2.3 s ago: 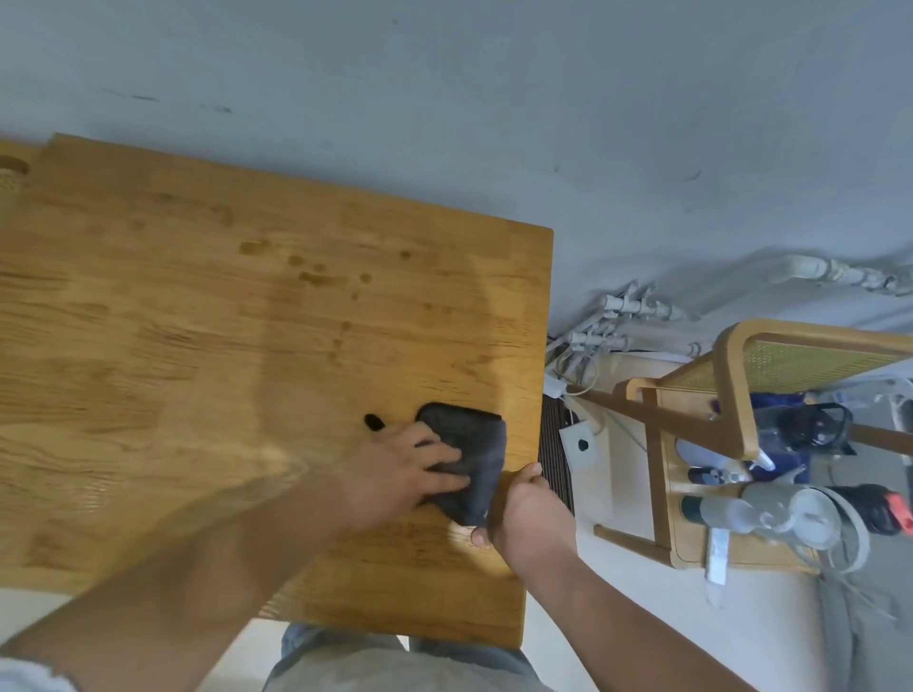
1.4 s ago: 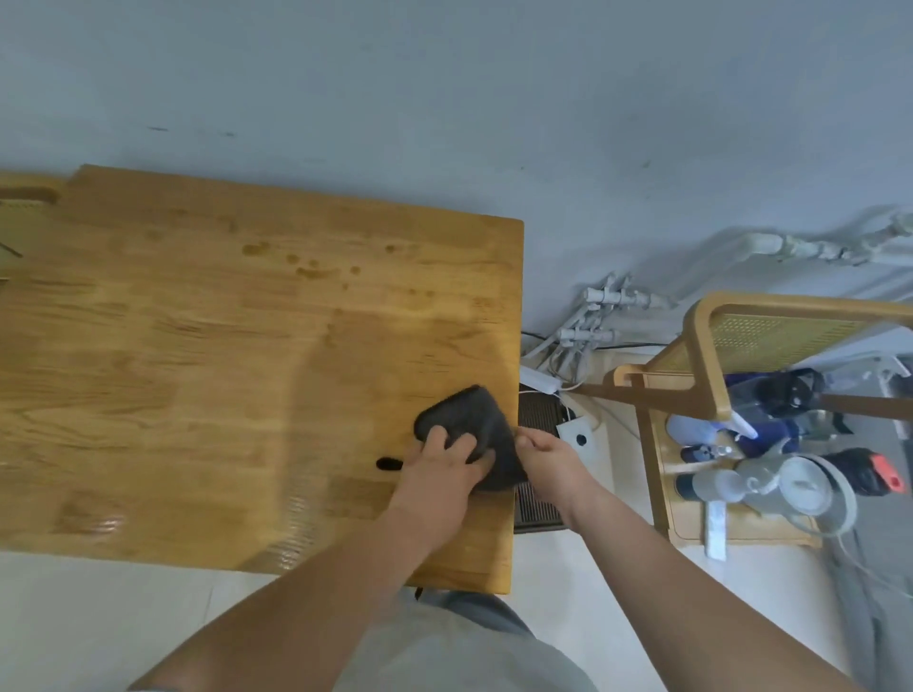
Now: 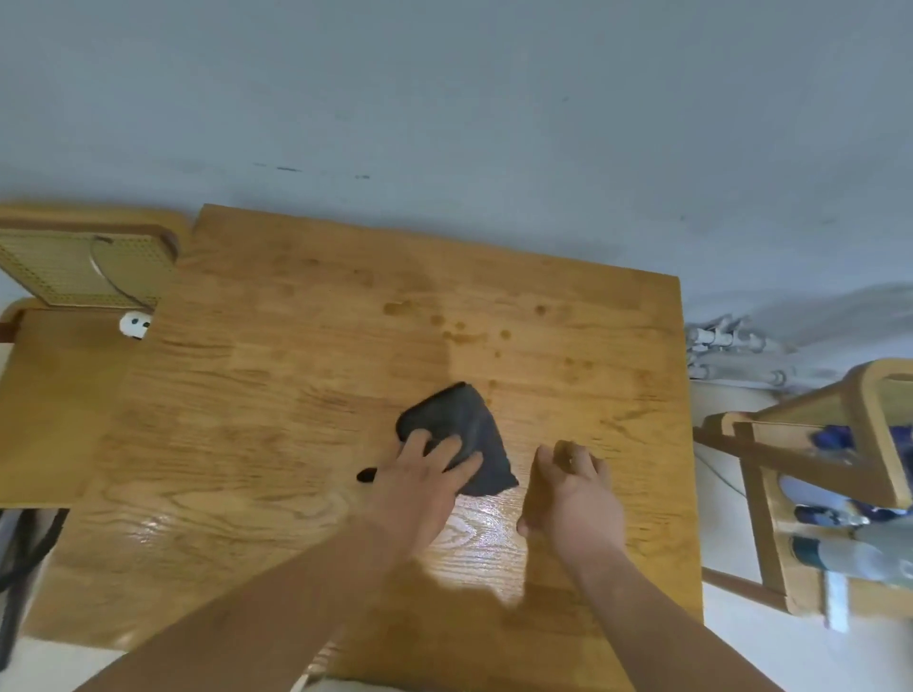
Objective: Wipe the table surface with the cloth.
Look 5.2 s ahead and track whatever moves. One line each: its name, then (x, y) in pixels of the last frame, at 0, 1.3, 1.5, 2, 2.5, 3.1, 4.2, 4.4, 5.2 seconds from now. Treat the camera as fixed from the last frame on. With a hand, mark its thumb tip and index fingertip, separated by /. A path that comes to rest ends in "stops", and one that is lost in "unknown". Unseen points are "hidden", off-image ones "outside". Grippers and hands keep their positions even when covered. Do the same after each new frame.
dark gray and green cloth: (456, 438) (580, 442) (572, 355) (567, 326) (596, 394) (616, 415) (657, 293) (658, 281) (599, 331)
left hand: (455, 487)/(477, 446) (551, 493)/(586, 475) (551, 386)/(578, 369) (570, 364)/(585, 338) (585, 452)/(613, 420) (620, 449)/(632, 428) (644, 319)/(673, 300) (654, 307)/(679, 276) (582, 365)/(606, 345)
right hand: (526, 518)/(542, 441) (629, 436)/(670, 368) (623, 443)/(676, 364) (622, 447)/(670, 366) (634, 446)/(669, 370) (682, 445)/(679, 386) (656, 384)/(684, 338) (648, 385)/(685, 343) (654, 380)/(702, 321)

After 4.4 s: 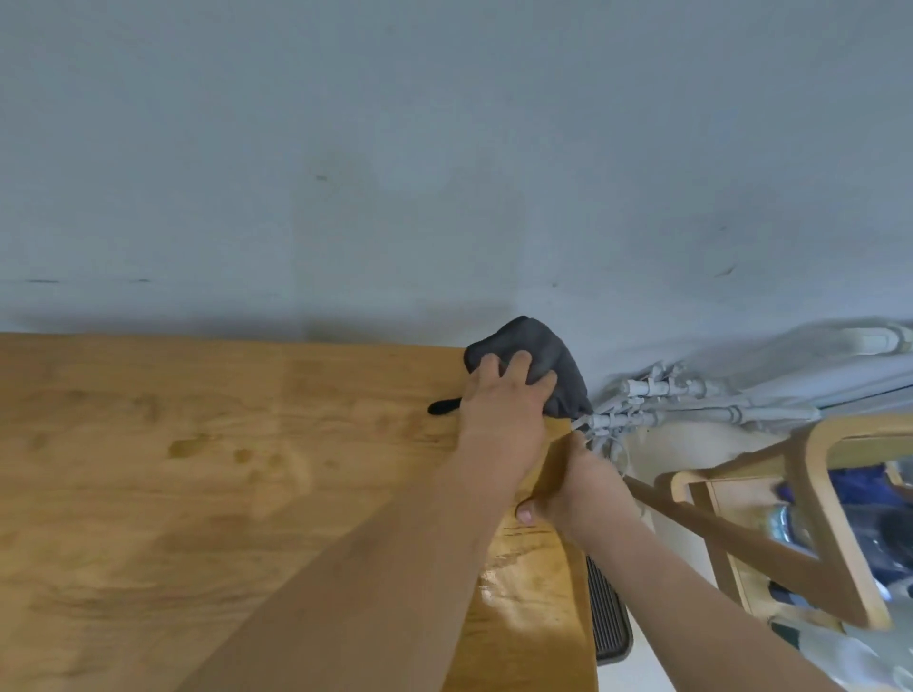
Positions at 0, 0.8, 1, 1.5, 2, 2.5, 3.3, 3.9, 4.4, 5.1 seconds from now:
dark gray and green cloth: (528, 370) (452, 450) (398, 419) (372, 532) (275, 604) (176, 485) (208, 542) (256, 399) (249, 385) (328, 434)
left hand: (525, 405)/(552, 360) (431, 500)/(463, 467) (421, 470)/(423, 427) (377, 593)/(394, 526) outside/(270, 660) (133, 555)/(177, 528) (153, 592)/(198, 569) (247, 439)/(276, 401) (261, 423)/(279, 376) (316, 487)/(345, 448)
right hand: (522, 515)/(573, 442) (528, 508)/(585, 418) (526, 510)/(587, 420) (522, 525)/(563, 462) (357, 595)/(372, 477) (303, 586)/(345, 450) (301, 586)/(347, 450) (307, 582)/(372, 445) (324, 566)/(375, 459) (303, 578)/(368, 463)

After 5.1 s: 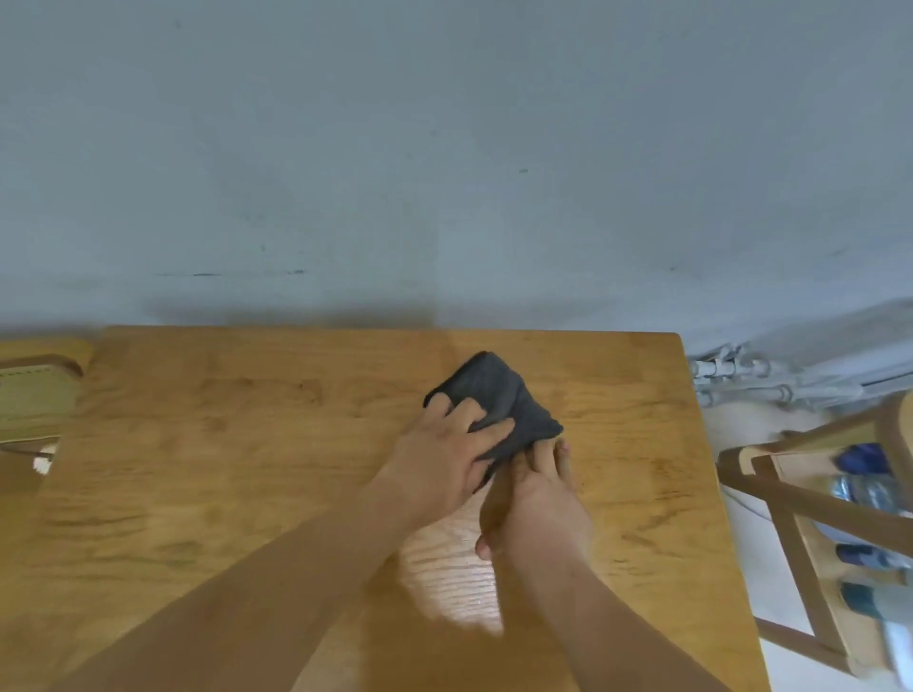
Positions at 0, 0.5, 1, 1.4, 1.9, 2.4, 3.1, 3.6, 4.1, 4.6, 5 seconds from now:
dark gray and green cloth: (491, 410) (351, 501) (197, 426) (268, 419) (111, 420) (201, 511) (214, 495) (439, 405) (674, 545) outside outside
left hand: (488, 457)/(507, 422) (317, 566)/(352, 536) (156, 470)/(186, 444) (233, 461)/(268, 436) (109, 460)/(109, 421) (163, 572)/(198, 525) (220, 537)/(221, 491) (489, 411)/(454, 375) (688, 620)/(704, 568) outside outside
right hand: (478, 540)/(519, 436) (474, 549)/(507, 414) (291, 526)/(327, 390) (299, 521)/(330, 389) (281, 527)/(319, 392) (279, 536)/(320, 397) (315, 516)/(326, 445) (645, 491)/(630, 466) (779, 599)/(777, 600) outside outside

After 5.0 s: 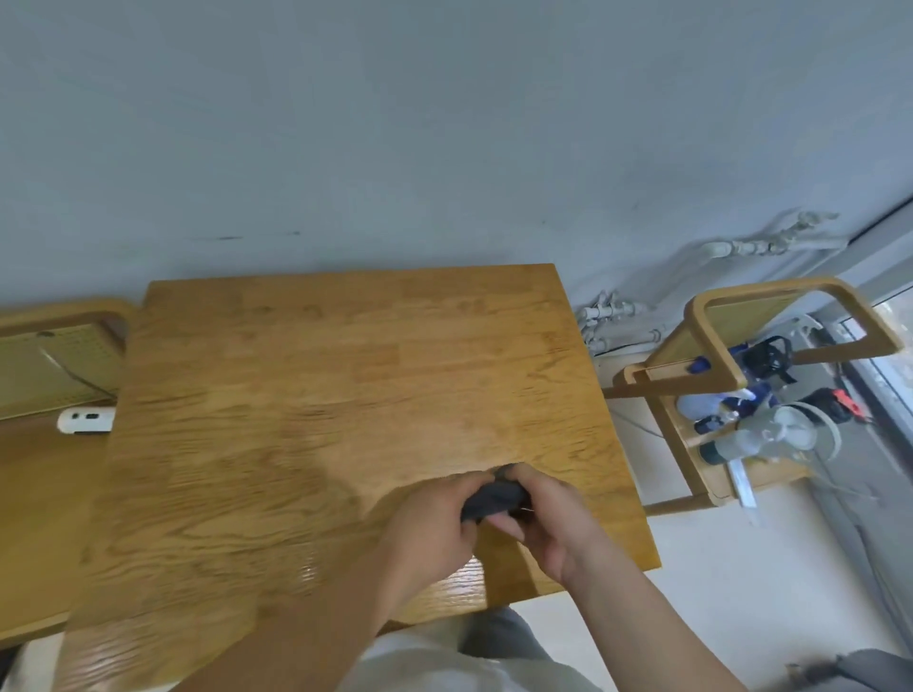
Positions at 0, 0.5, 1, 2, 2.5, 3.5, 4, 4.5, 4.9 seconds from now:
dark gray and green cloth: (494, 498) (547, 488) (505, 463) (452, 558) (546, 504) (531, 412) (534, 313) (539, 279) (467, 271)
left hand: (465, 519)/(499, 476) (497, 454)/(497, 420) (509, 494)/(508, 455) (493, 573)/(465, 537) (581, 530)/(559, 486) (513, 442)/(535, 421) (533, 333)/(544, 318) (541, 294)/(557, 285) (475, 293)/(477, 274)
right hand: (500, 483)/(492, 487) (640, 486)/(632, 500) (635, 509)/(629, 502) (593, 506)/(585, 488) (644, 486)/(640, 491) (595, 372)/(587, 371) (578, 340)/(577, 320) (545, 353)/(565, 323) (546, 353)/(567, 318)

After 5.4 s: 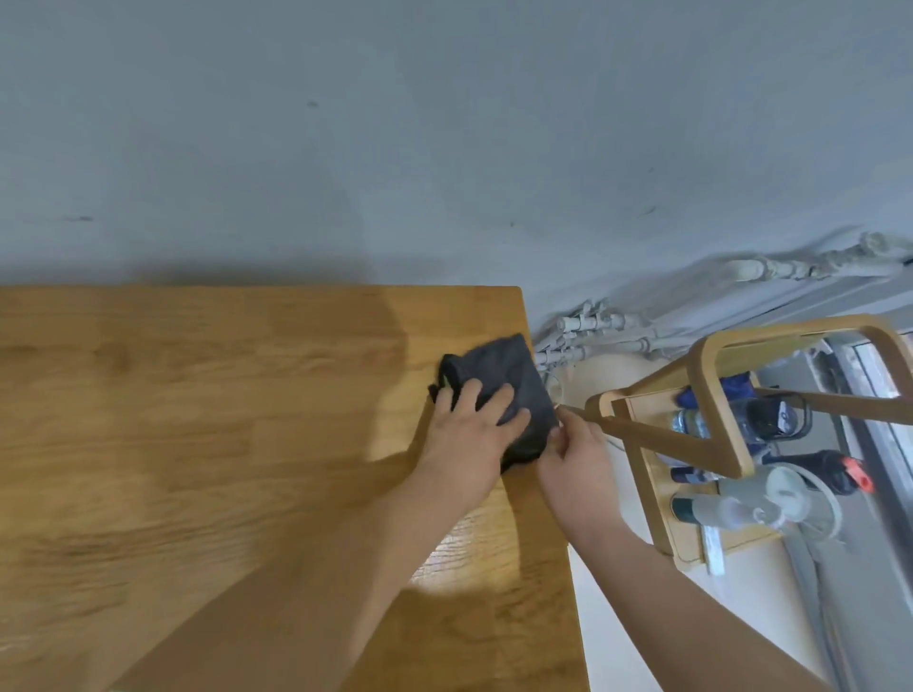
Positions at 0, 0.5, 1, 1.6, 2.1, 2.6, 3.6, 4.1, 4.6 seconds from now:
dark gray and green cloth: (495, 401) (206, 352) (265, 310) (248, 387) (360, 627) outside outside (345, 620) (213, 478)
left hand: (488, 452)/(525, 407) (231, 384)/(235, 345) (295, 344)/(293, 293) (276, 427)/(276, 381) outside/(373, 651) outside outside (344, 691)/(385, 627) (247, 518)/(251, 456)
right hand: (557, 434)/(554, 417) (384, 453)/(394, 393) (374, 451)/(387, 369) (372, 454)/(392, 381) (462, 614)/(449, 611) outside outside/(275, 609) (406, 613)/(404, 547) (334, 504)/(341, 417)

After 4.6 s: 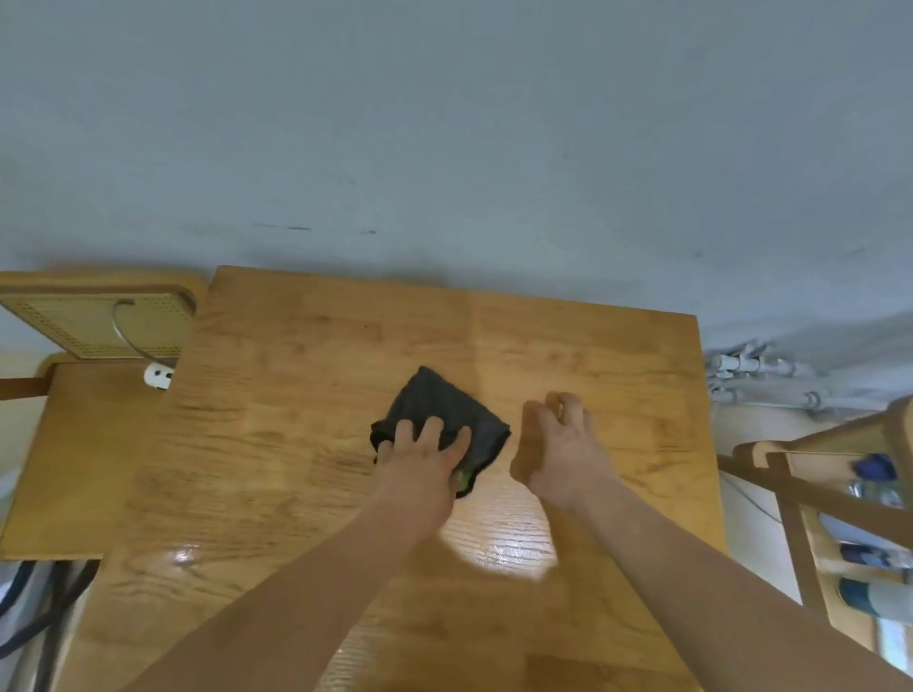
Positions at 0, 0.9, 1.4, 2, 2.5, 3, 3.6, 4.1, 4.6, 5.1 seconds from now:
dark gray and green cloth: (439, 428) (452, 305) (424, 341) (477, 462) (287, 417) (227, 305) (345, 293) (221, 359) (147, 582) (297, 611)
left hand: (460, 464)/(466, 418) (449, 324)/(469, 299) (416, 369)/(438, 339) (454, 487)/(489, 473) (266, 447)/(297, 423) (230, 326)/(239, 297) (336, 312)/(362, 293) (226, 390)/(233, 359) (164, 624)/(162, 582) (325, 644)/(321, 586)
right hand: (525, 469)/(534, 402) (487, 433)/(509, 343) (481, 429)/(517, 341) (522, 408)/(518, 400) (336, 437)/(363, 356) (321, 409)/(342, 321) (324, 408)/(346, 326) (322, 418)/(340, 331) (249, 563)/(257, 557) (377, 669)/(371, 676)

